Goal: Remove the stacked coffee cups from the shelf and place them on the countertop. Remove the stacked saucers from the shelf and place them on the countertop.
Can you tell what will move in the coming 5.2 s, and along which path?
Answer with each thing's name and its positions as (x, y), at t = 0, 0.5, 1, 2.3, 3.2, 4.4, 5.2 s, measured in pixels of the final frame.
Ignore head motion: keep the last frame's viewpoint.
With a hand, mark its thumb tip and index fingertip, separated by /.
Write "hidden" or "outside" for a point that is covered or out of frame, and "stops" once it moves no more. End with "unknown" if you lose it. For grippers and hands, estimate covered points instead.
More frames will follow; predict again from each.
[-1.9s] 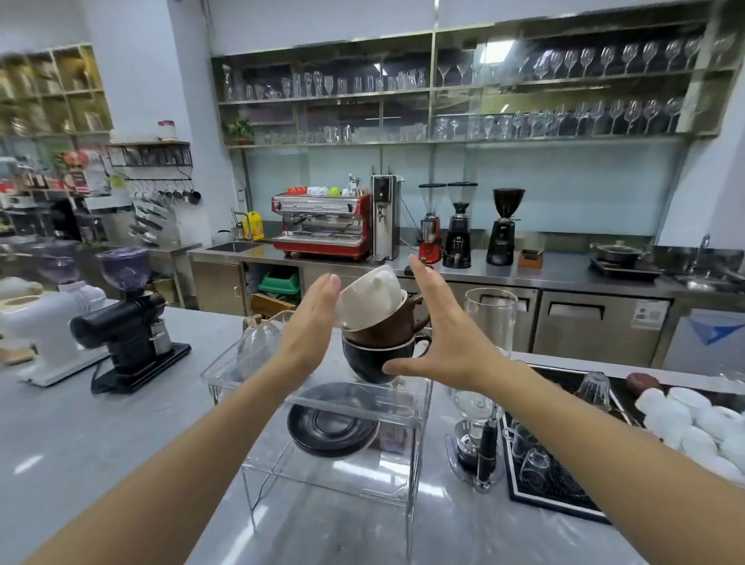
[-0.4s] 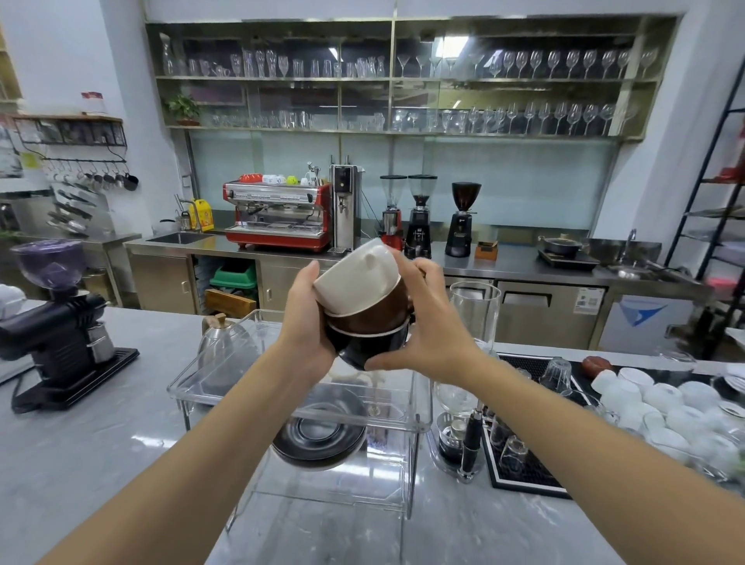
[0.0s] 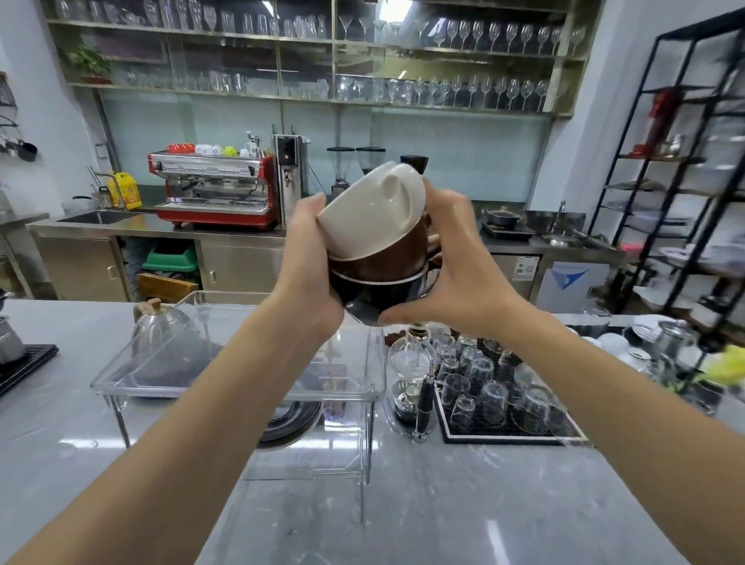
white coffee cup: (370, 212) (498, 302) (469, 397) (448, 436) (447, 443) stops
brown coffee cup: (382, 254) (500, 340) (475, 429) (456, 470) stops
black coffee cup: (380, 295) (499, 372) (473, 452) (456, 489) stops
black saucer: (283, 419) (283, 419) (283, 419) (283, 419) (283, 419) (283, 419) (273, 406)
left hand: (327, 196)/(373, 211) (463, 286)/(509, 313) (441, 385)/(458, 384) (430, 427)/(429, 421) (409, 481)/(424, 471) (172, 492)/(210, 465) (230, 379)/(253, 378)
right hand: (378, 313)/(406, 177) (491, 394)/(521, 278) (475, 475)/(492, 381) (456, 498)/(466, 420) (479, 512)/(493, 435) (274, 513)/(282, 469) (300, 387)/(303, 372)

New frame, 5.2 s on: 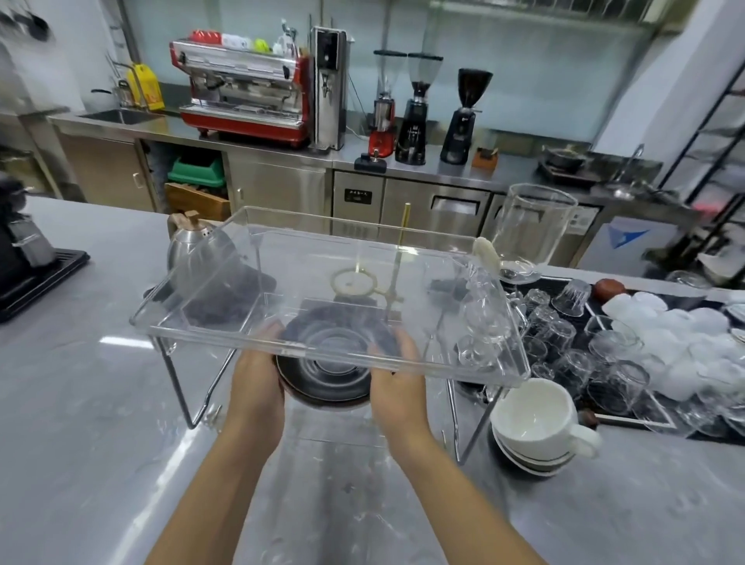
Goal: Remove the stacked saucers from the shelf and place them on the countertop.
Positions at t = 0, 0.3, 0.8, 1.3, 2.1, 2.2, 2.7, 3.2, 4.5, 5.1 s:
black saucer: (335, 355) (334, 354) (333, 367) (340, 450) outside outside outside outside (655, 488) (667, 486)
left hand: (289, 321)/(313, 320) (292, 319)/(311, 322) (287, 325)/(312, 320) (263, 403)/(303, 402) (374, 564)/(415, 560) outside/(423, 551) outside (635, 526)/(663, 519) (612, 480)/(606, 458) (621, 498)/(622, 473)
right hand: (372, 339)/(376, 321) (365, 340)/(387, 316) (366, 346)/(383, 317) (380, 441)/(411, 384) outside/(518, 559) outside outside outside/(738, 534) (681, 475)/(675, 448) (710, 478)/(708, 449)

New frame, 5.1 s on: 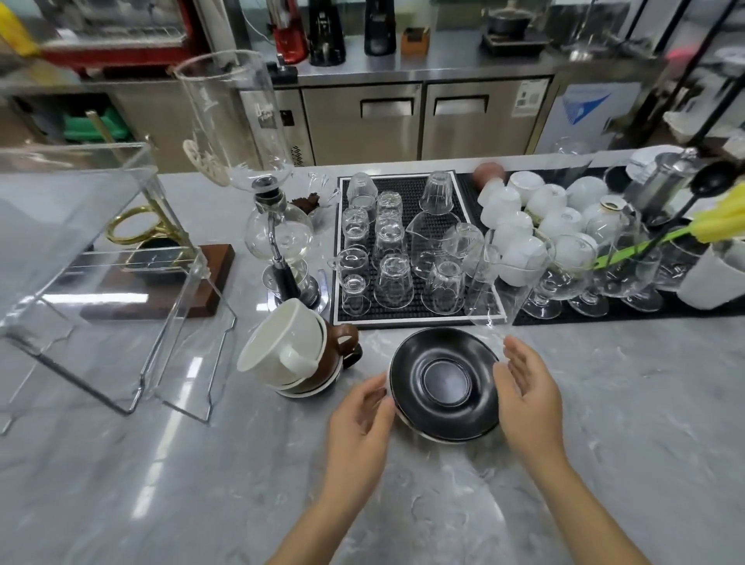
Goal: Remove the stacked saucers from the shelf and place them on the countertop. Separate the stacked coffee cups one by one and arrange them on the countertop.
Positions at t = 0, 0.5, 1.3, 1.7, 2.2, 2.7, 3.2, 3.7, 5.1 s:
white coffee cup: (282, 344) (282, 344) (282, 344) (279, 342) (278, 341) (256, 352) (241, 436) (247, 502) (241, 517)
left hand: (390, 404)/(391, 380) (302, 470)/(305, 433) (259, 421)/(233, 372) (268, 382)/(253, 344) (269, 381)/(260, 340) (257, 402)/(231, 342) (251, 518)/(215, 411) outside/(213, 477) outside/(198, 460)
right hand: (496, 366)/(502, 337) (387, 430)/(396, 389) (284, 419)/(322, 353) (285, 373)/(297, 352) (292, 370)/(287, 365) (276, 394)/(277, 387) (286, 495)/(277, 479) (300, 551)/(291, 552) (303, 554)/(297, 519)

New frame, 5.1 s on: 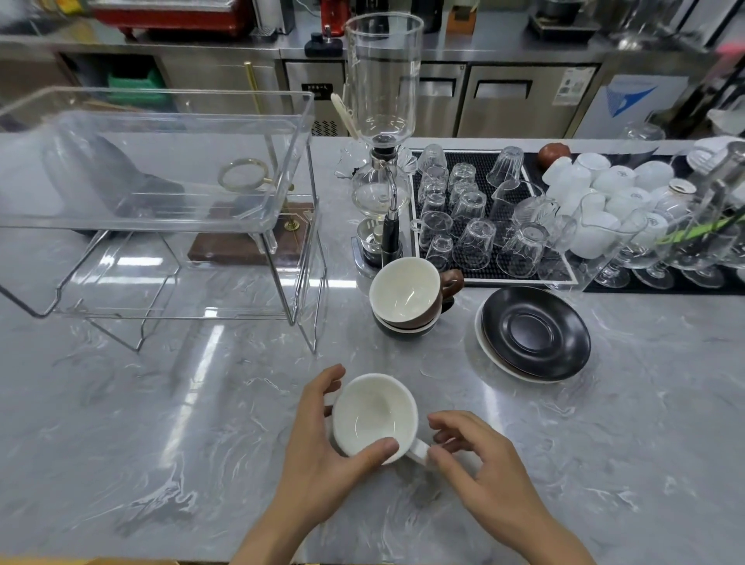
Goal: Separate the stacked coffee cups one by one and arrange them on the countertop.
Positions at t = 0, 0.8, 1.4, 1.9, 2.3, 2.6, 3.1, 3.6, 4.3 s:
brown coffee cup: (407, 292) (407, 292) (412, 271) (417, 281) (444, 315) (486, 360) (545, 431) (545, 459) (532, 455)
left hand: (397, 452)/(346, 369) (422, 337)/(374, 277) (423, 330)/(394, 270) (430, 341)/(396, 269) (455, 382)/(425, 289) (501, 432)/(455, 322) (559, 493)/(557, 404) (561, 521)/(584, 443) (563, 528)/(534, 414)
right hand: (432, 450)/(426, 423) (469, 301)/(468, 278) (455, 278)/(447, 272) (470, 281)/(460, 270) (503, 314)/(491, 302) (539, 359)/(540, 346) (591, 434)/(588, 433) (591, 468)/(582, 469) (586, 470)/(575, 457)

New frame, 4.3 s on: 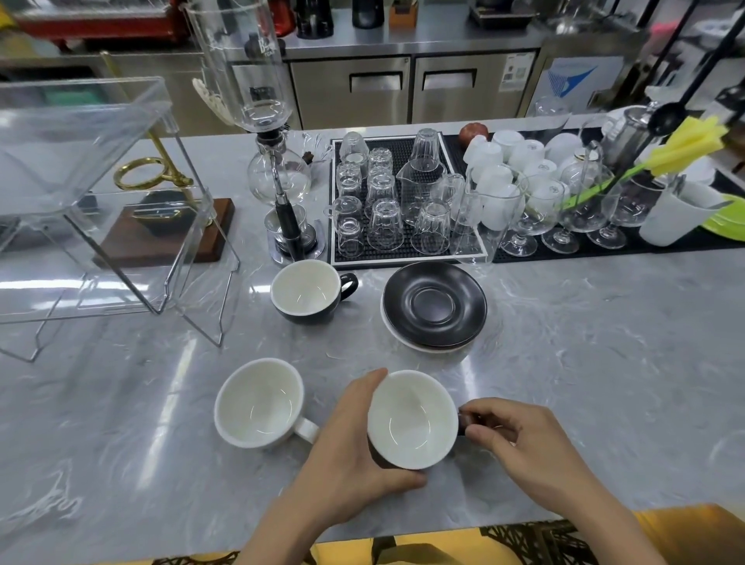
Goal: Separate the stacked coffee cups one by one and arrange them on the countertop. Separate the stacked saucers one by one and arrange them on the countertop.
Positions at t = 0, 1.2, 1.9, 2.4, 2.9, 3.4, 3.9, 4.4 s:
black saucer: (434, 304) (434, 304) (434, 303) (434, 303) (434, 303) (434, 301) (436, 298) (516, 269)
left hand: (430, 487)/(402, 379) (392, 303)/(385, 292) (388, 301)/(380, 318) (388, 303)/(378, 319) (389, 303)/(379, 320) (388, 303)/(373, 329) (397, 308)/(379, 325) (466, 272)/(442, 296)
right hand: (470, 430)/(455, 418) (484, 306)/(485, 302) (475, 306)/(492, 329) (479, 308)/(495, 329) (480, 305)/(496, 328) (486, 299)/(499, 328) (484, 298)/(503, 320) (573, 281)/(566, 308)

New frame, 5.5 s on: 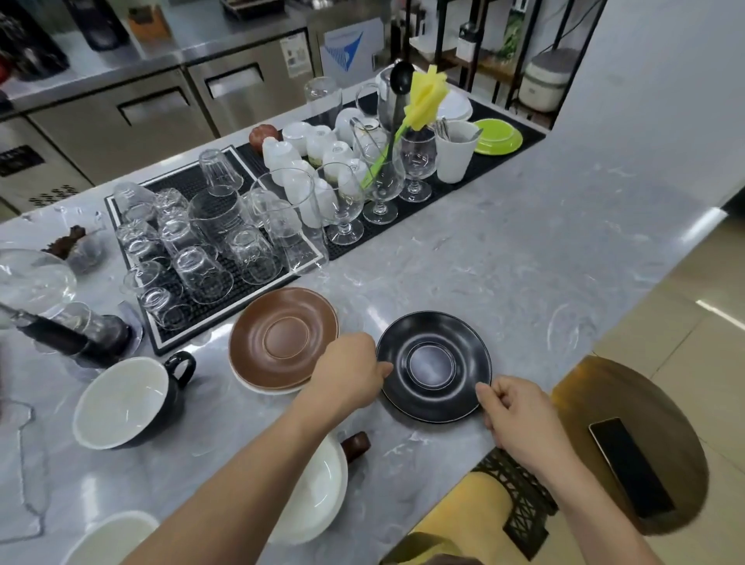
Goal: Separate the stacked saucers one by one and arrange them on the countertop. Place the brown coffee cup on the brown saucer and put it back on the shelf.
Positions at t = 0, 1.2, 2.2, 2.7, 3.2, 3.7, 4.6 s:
brown coffee cup: (307, 489) (307, 489) (307, 479) (268, 367) (267, 321) (274, 321) (274, 321)
left hand: (388, 361)/(362, 374) (243, 451)/(233, 475) outside/(273, 486) (273, 435)/(239, 352) (262, 366)/(238, 300) (272, 364)/(245, 298) (225, 351)/(231, 357)
right hand: (479, 383)/(492, 415) (364, 420)/(358, 423) (371, 451)/(357, 451) (338, 346)/(319, 340) (328, 304)/(311, 299) (330, 306)/(315, 299) (335, 292)/(330, 293)

